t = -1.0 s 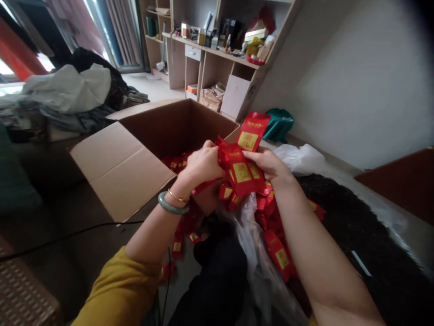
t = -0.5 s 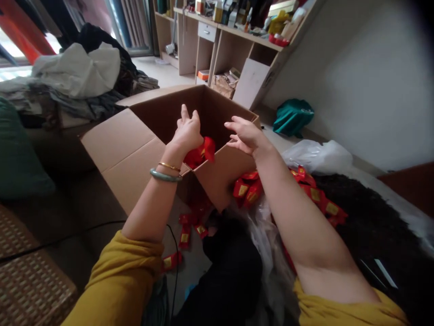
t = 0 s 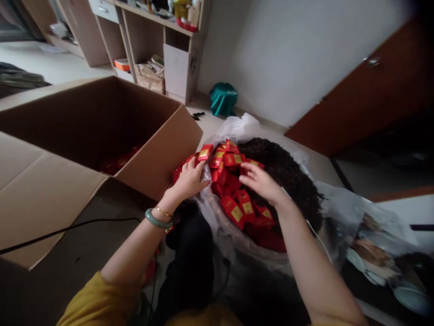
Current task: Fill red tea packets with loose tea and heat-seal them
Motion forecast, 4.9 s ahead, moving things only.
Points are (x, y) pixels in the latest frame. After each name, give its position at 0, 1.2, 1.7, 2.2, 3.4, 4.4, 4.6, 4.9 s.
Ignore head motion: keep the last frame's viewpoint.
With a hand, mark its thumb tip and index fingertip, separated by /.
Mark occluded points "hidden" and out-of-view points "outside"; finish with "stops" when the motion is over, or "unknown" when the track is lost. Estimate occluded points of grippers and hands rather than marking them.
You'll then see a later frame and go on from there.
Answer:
left hand: (206, 180)/(205, 161) (240, 172)/(228, 152) (245, 159)/(235, 153) (240, 162)/(240, 165) (247, 161)/(251, 162) (136, 144)/(131, 133) (202, 162)/(194, 152) (235, 162)/(234, 141)
right hand: (237, 178)/(238, 166) (232, 214)/(236, 198) (269, 172)/(261, 172) unknown

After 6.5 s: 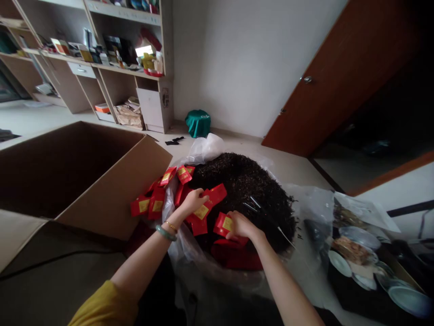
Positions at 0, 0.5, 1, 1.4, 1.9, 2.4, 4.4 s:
left hand: (207, 196)/(202, 199) (207, 213)/(202, 214) (205, 216)/(200, 218) (194, 218)/(196, 221) (167, 208)/(161, 203) (19, 183)/(8, 183) (169, 210)/(167, 194)
right hand: (228, 239)/(227, 221) (231, 233)/(231, 227) (242, 218)/(240, 213) (204, 213)/(209, 215) (159, 195)/(169, 197) (52, 151)/(63, 153) (147, 195)/(149, 191)

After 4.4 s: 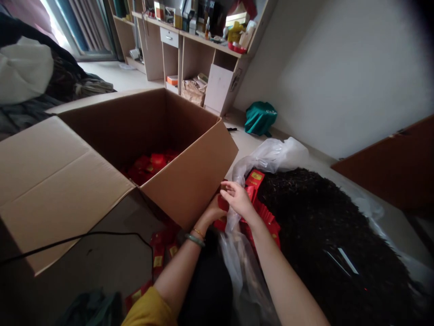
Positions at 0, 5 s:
right hand: (220, 191)/(220, 185) (336, 308)/(323, 302)

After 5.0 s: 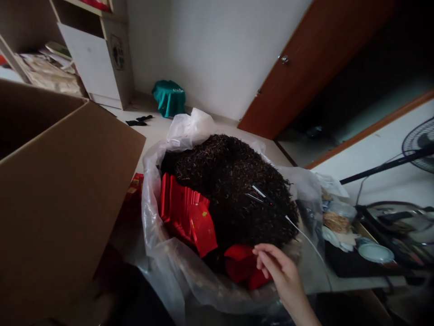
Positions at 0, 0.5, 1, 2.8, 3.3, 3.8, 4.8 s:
black handheld heat sealer: (264, 200) (264, 200) (264, 200) (264, 200) (264, 200) (264, 200) (279, 190)
right hand: (259, 250)/(253, 248) (202, 231)/(211, 200) outside/(266, 266) outside (325, 244)/(309, 230) (281, 214)/(278, 198) (283, 198)/(279, 195)

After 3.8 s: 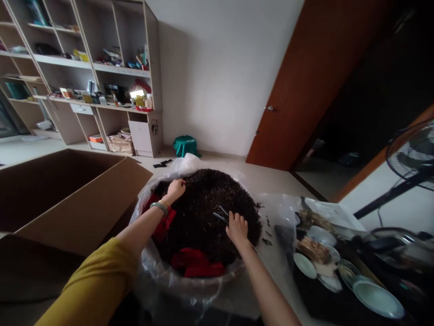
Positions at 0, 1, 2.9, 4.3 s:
black handheld heat sealer: (224, 217) (228, 202) (255, 171) (236, 166)
left hand: (185, 184)/(187, 181) (191, 163)/(190, 166) (179, 167)/(181, 167) (180, 159)/(179, 167)
right hand: (229, 221)/(229, 209) (225, 206)/(228, 206) (250, 180)/(251, 180) (233, 175)/(235, 175)

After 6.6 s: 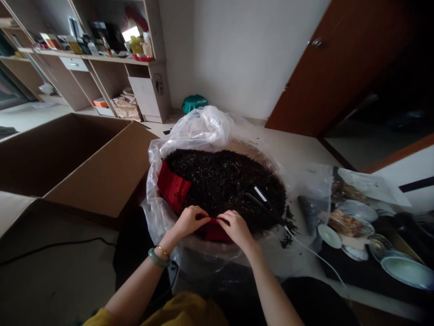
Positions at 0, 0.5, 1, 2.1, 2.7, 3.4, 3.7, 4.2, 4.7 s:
left hand: (210, 217)/(210, 217) (197, 192)/(197, 198) (193, 192)/(193, 199) (121, 195)/(118, 199) unknown
right hand: (218, 217)/(216, 217) (218, 204)/(219, 207) (230, 204)/(224, 204) (226, 203)/(223, 206) (232, 202)/(228, 203) (231, 203)/(226, 203) (225, 204)/(221, 201) (232, 202)/(224, 198) (227, 216)/(222, 213)

